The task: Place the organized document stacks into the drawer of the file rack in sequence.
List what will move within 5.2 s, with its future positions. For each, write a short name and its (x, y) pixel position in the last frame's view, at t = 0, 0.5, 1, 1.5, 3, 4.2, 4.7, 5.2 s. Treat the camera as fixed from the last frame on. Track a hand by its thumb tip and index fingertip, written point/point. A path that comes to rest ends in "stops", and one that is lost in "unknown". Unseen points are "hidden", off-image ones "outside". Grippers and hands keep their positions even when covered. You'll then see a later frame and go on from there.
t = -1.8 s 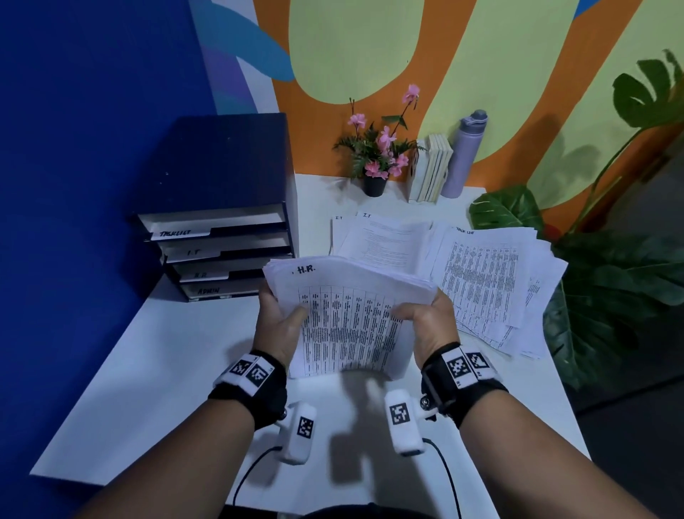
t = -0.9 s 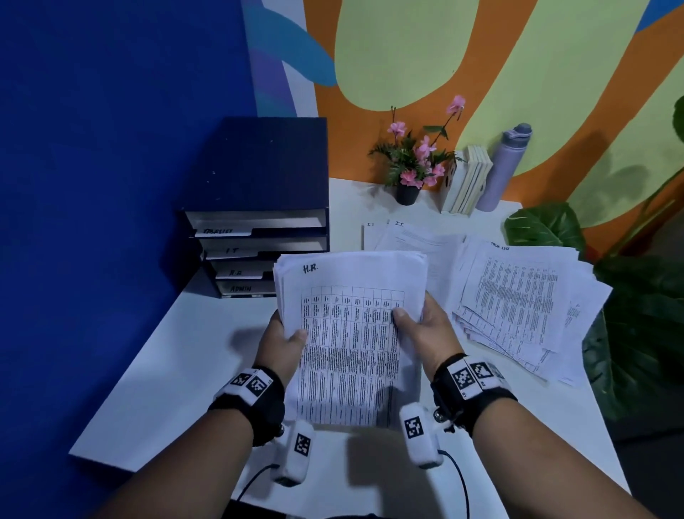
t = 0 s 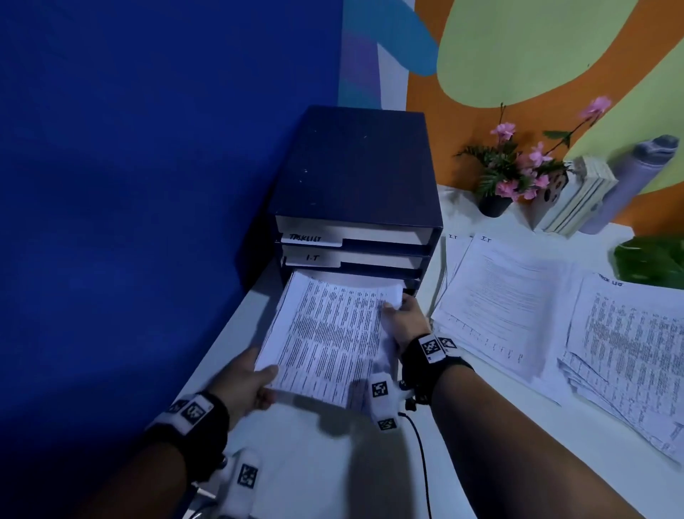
paper stack marked H.R.: (332, 334) (348, 285) hidden hidden hidden hidden hidden hidden
paper stack marked I.T.: (504, 308) (504, 308) (504, 308) (504, 308) (476, 387) (448, 422) (450, 382) (453, 383)
paper stack marked Task List: (633, 353) (633, 353) (633, 353) (633, 353) (597, 412) (628, 434) stops
left hand: (276, 365)/(282, 355) (309, 285)/(308, 285) (335, 306)/(344, 297) (455, 330)/(442, 320) (420, 414)/(426, 393) (397, 434)/(398, 391) (358, 405)/(407, 388) (353, 365)/(389, 362)
right hand: (386, 301)/(389, 299) (387, 298)/(392, 289) (450, 340)/(440, 330) outside outside (510, 440)/(509, 430) (478, 405)/(489, 372) (508, 354)/(502, 341)

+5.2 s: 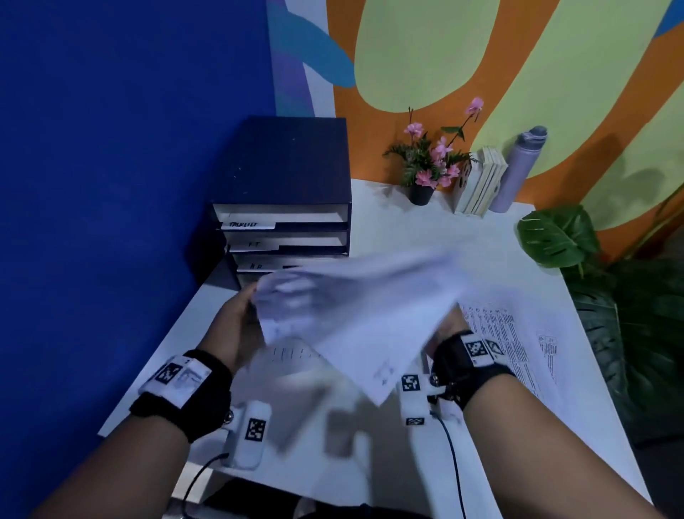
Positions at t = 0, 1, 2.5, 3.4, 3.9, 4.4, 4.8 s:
paper stack marked I.T.: (358, 316) (335, 300) (336, 302) (328, 299) (288, 321) (274, 277) (283, 244)
left hand: (274, 308)/(300, 300) (291, 311)/(275, 273) (292, 290)/(281, 269) (288, 288)/(286, 275) (247, 342)/(250, 325) (226, 306)/(230, 293) (245, 249)/(247, 249)
right hand: (407, 295)/(403, 286) (392, 292)/(400, 225) (388, 309)/(383, 272) (372, 280)/(374, 264) (338, 275)/(331, 272) (327, 254)/(327, 259) (327, 258)/(326, 252)

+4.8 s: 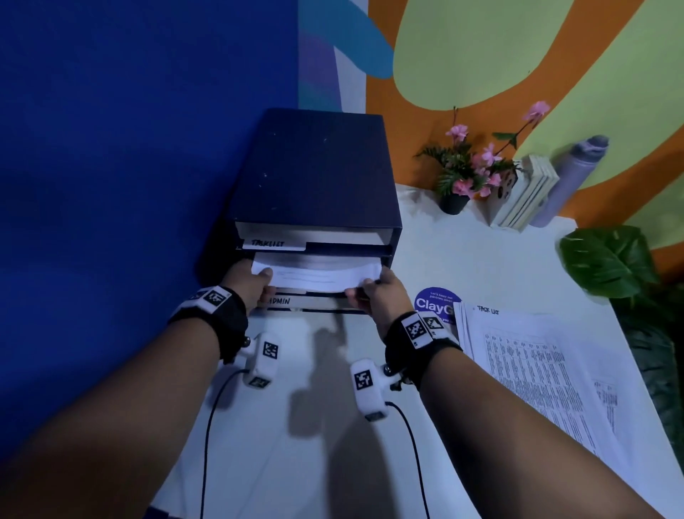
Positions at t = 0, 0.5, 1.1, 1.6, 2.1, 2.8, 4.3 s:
paper stack marked Task List: (540, 383) (540, 383) (517, 392) (465, 393) (453, 354) (447, 351) (423, 356)
left hand: (268, 270)/(269, 269) (298, 296)/(290, 268) (451, 395)/(433, 376) (421, 389)/(426, 379) (426, 380)/(406, 347) (419, 368)/(409, 341) (420, 354)/(390, 325)
right hand: (363, 285)/(362, 278) (415, 321)/(409, 303) (592, 420)/(627, 406) (538, 403)/(545, 377) (534, 393)/(537, 362) (590, 324)/(581, 327) (531, 380)/(518, 312)

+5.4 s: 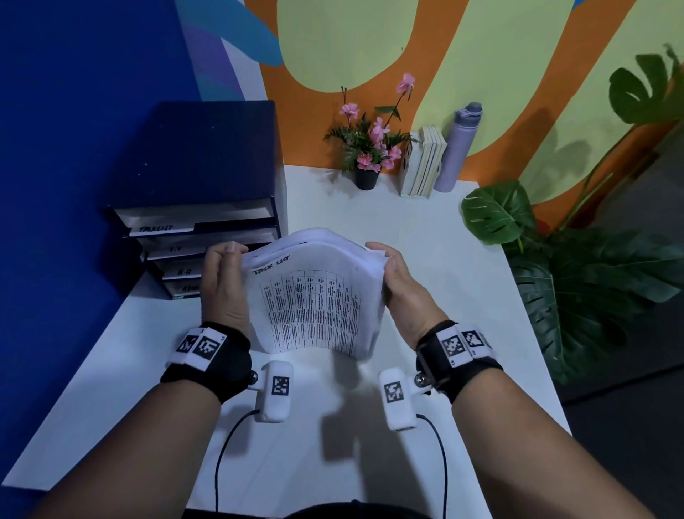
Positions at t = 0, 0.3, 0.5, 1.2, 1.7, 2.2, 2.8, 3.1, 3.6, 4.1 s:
paper stack marked Task List: (314, 296) (308, 294) (308, 295) (304, 305) (305, 304) (269, 333) (200, 297) (194, 267) (203, 218) (210, 214)
left hand: (232, 244)/(246, 250) (277, 292)/(250, 262) (274, 304)/(255, 269) (268, 288)/(252, 275) (283, 321)/(265, 296) (241, 332)/(231, 311) (147, 344)/(153, 322) (135, 301)/(138, 278) (154, 223)/(148, 223) (175, 220)/(166, 226)
right hand: (379, 255)/(364, 251) (363, 277)/(361, 259) (363, 282)/(370, 270) (369, 268)/(369, 228) (362, 298)/(374, 257) (317, 280)/(310, 269) (257, 243)/(252, 239) (250, 221)/(259, 229) (238, 225)/(244, 216) (247, 216)/(249, 214)

